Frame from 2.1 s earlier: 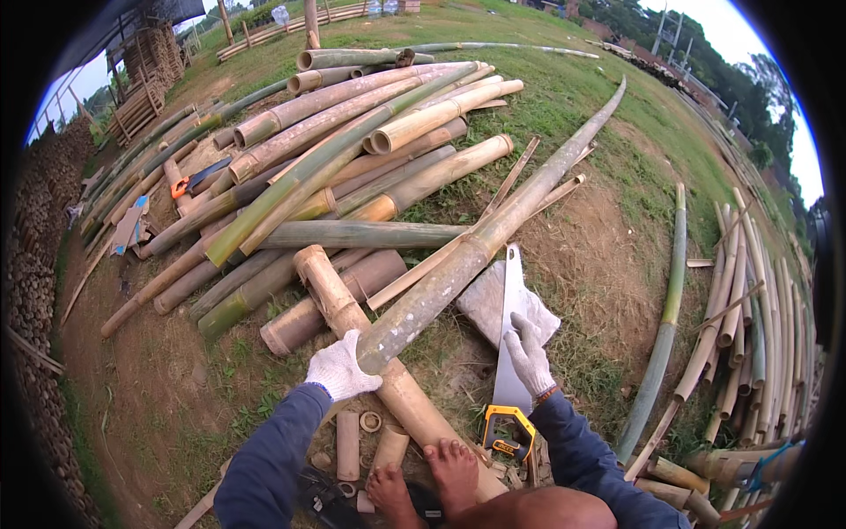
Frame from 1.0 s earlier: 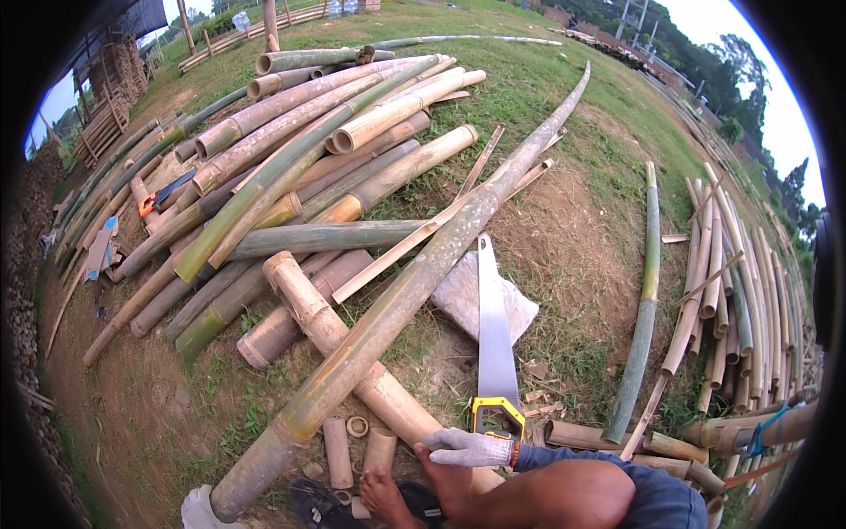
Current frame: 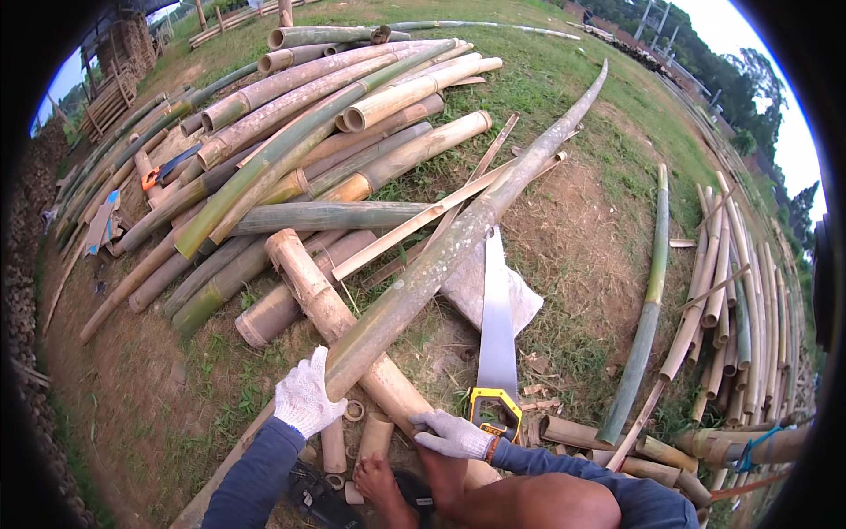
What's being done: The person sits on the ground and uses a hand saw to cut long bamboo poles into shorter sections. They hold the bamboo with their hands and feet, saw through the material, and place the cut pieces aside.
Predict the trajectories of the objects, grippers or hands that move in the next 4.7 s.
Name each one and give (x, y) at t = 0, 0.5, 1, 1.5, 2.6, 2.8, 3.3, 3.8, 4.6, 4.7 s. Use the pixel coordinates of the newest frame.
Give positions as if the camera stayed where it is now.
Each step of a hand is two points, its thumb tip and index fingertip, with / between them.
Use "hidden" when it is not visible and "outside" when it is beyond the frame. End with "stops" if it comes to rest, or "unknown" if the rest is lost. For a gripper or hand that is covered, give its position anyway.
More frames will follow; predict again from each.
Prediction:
long mottled green bamboo pole: (412, 286) (331, 394) (291, 430) (291, 430) (318, 413) (329, 404) (395, 322) (407, 305) (362, 360) (352, 377)
thin pale bamboo measuring strip: (241, 452) (241, 452) (241, 452) (178, 462) (205, 526) (218, 511) (280, 428) (245, 460) (266, 444) (212, 506)
left hand: (341, 402)/(317, 348) (258, 505)/(228, 473) (262, 441)/(256, 421) (231, 380)/(211, 366) (295, 450)/(280, 417) (298, 446)/(277, 415) (313, 433)/(286, 395) (347, 408)/(323, 358) (296, 463)/(277, 414) (294, 472)/(276, 426)
right hand: (418, 438)/(414, 418) (435, 438)/(426, 417) (437, 415)/(429, 400) (427, 415)/(408, 400) (328, 397)/(283, 386) (326, 398)/(286, 389) (368, 425)/(347, 399) (426, 325)/(421, 317) (414, 352)/(410, 348) (439, 360)/(436, 348)

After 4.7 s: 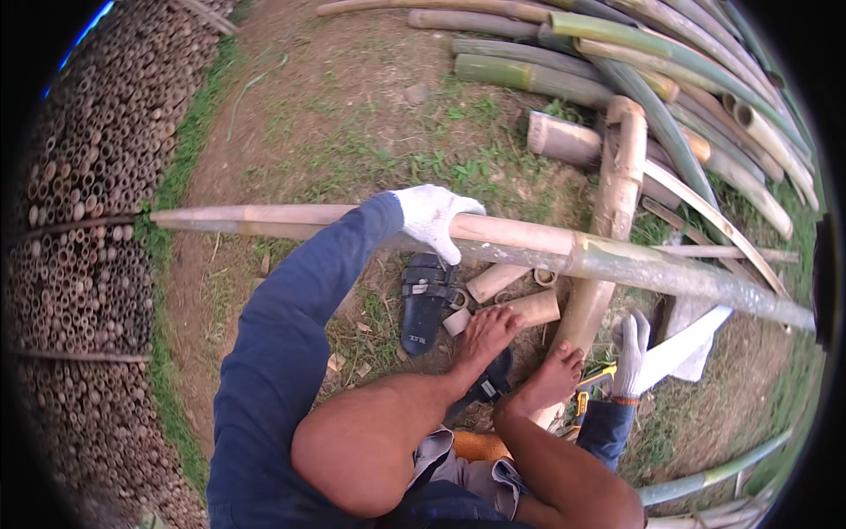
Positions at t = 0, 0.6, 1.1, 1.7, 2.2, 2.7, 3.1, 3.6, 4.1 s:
long mottled green bamboo pole: (582, 255) (585, 252) (593, 250) (601, 251) (593, 248) (599, 246) stops
thin pale bamboo measuring strip: (346, 214) (302, 241) (330, 257) (342, 284) (380, 321) (445, 343) (465, 376) (477, 348) (599, 468)
hand saw with yellow and black handle: (650, 366) (641, 379) (729, 522) (585, 310) (575, 326) (577, 282) (558, 402) (539, 429) (548, 405)
left hand: (454, 262)/(478, 214) (502, 267)/(518, 207) (504, 262)/(514, 206) (498, 263)/(509, 210) (497, 265)/(506, 209) (495, 263)/(502, 210) (497, 269)/(501, 217) (496, 229)/(488, 185) (514, 265)/(507, 219)
right hand: (629, 321)/(632, 311) (607, 371)/(613, 357) outside (543, 366)/(573, 344) (535, 373)/(574, 347) (517, 342)/(558, 314) (502, 448)/(544, 426) (490, 472)/(527, 453) (494, 453)/(533, 432)

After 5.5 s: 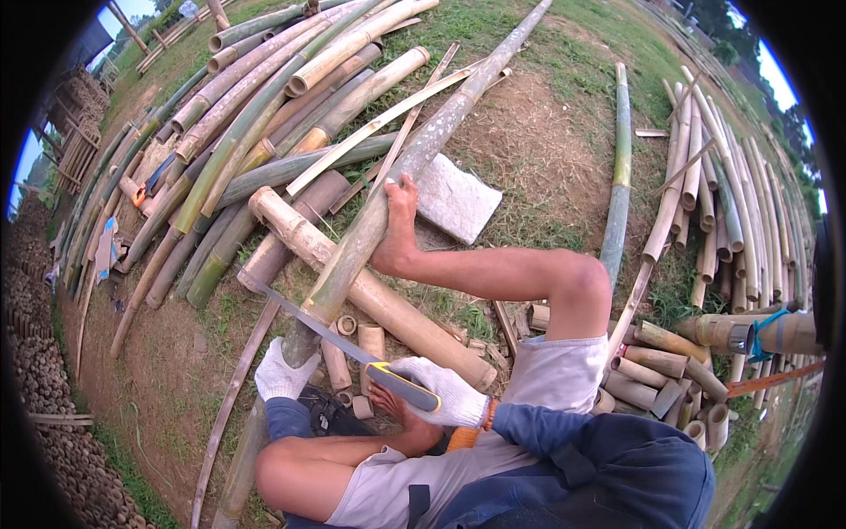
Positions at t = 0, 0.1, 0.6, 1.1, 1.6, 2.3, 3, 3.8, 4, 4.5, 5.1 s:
long mottled green bamboo pole: (360, 241) (358, 241) (364, 236) (355, 251) (348, 261) (339, 280) stops
hand saw with yellow and black handle: (354, 352) (300, 316) (339, 341) (407, 389) (425, 397) (414, 379) (346, 336) (304, 311) (419, 377) (372, 347) (360, 339)
right hand: (406, 411)/(393, 371) (350, 374)/(339, 337) (402, 403)/(388, 369) (459, 439)/(447, 401) (476, 447)/(464, 411) (455, 422)/(442, 392) (400, 375)/(389, 350) (355, 350)/(345, 326) (471, 415)/(460, 393) (432, 388)/(421, 363) (441, 400)/(432, 373)

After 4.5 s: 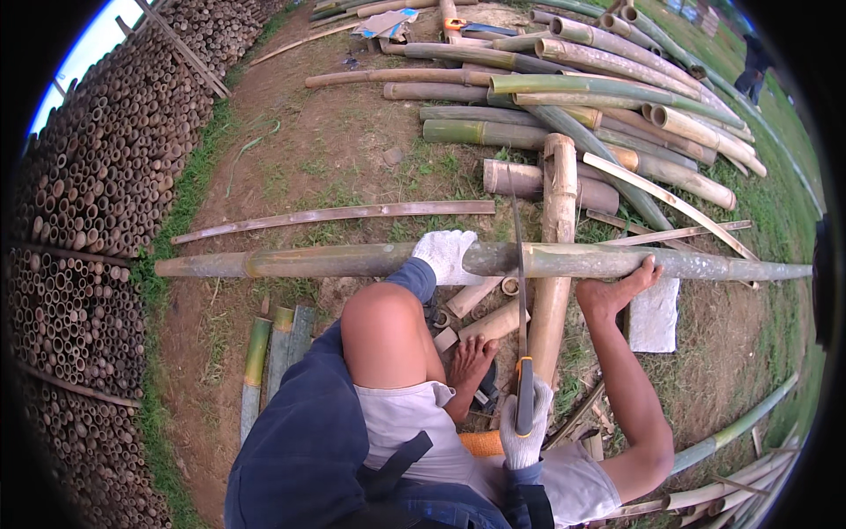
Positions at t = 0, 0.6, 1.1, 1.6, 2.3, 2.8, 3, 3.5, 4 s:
hand saw with yellow and black handle: (522, 324) (520, 309) (521, 253) (529, 247) (523, 249) (522, 281) (521, 323) (520, 264) (520, 271)
right hand: (512, 396)/(532, 375) (504, 408)/(525, 387) (505, 356)/(519, 329) (579, 259)/(639, 252) (516, 323)/(531, 303) (511, 364)/(531, 342) (508, 389)/(530, 366) (509, 331)/(529, 308) (504, 378)/(512, 357)

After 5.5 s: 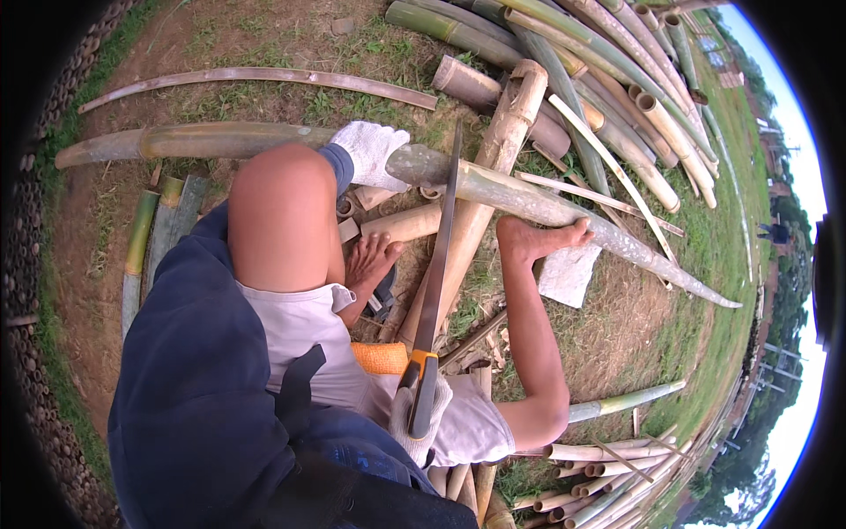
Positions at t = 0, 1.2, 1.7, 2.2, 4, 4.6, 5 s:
long mottled green bamboo pole: (478, 184) (491, 158) (488, 158) (490, 156) (484, 155) (489, 153) (500, 157)
hand saw with yellow and black handle: (431, 302) (458, 165) (437, 293) (443, 259) (437, 237) (444, 233) (473, 148)
left hand: (402, 186)/(404, 140) (403, 157)/(416, 115) (409, 158)/(419, 113) (409, 154)/(418, 107) (407, 155)/(413, 105) (416, 152)/(420, 105) (419, 155)/(421, 106)
right hand: (412, 360)/(434, 336) (419, 228)/(452, 211) (412, 370)/(446, 344) (414, 329)/(447, 304) (405, 300)/(438, 278) (417, 307)/(442, 282) (450, 201)/(470, 185)

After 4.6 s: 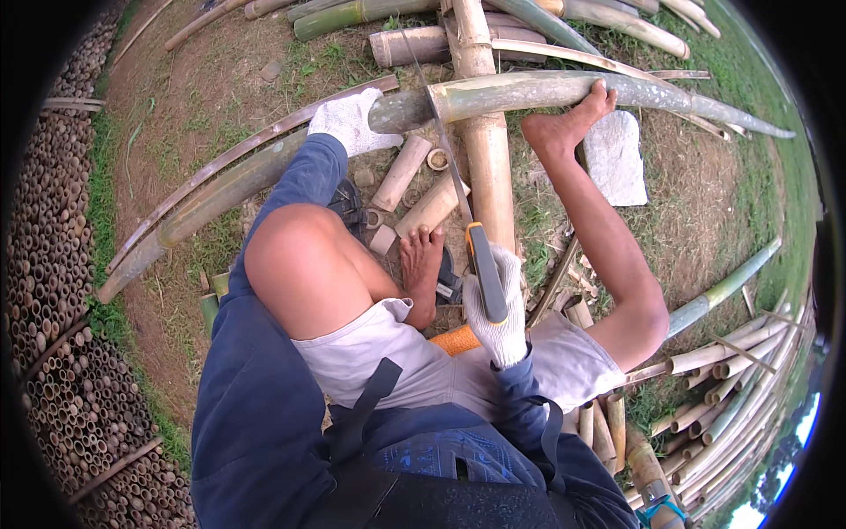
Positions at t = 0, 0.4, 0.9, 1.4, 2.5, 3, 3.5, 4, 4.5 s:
hand saw with yellow and black handle: (463, 201) (440, 106) (470, 177) (494, 272) (477, 277) (452, 191) (438, 125) (439, 129) (470, 233)
right hand: (472, 283)/(484, 249) (451, 167)/(461, 142) (485, 255)/(496, 233) (501, 337)/(515, 312) (480, 350)/(497, 317) (452, 279)/(475, 241) (434, 198)/(458, 164) (435, 203)/(461, 170) (474, 308)/(493, 275)

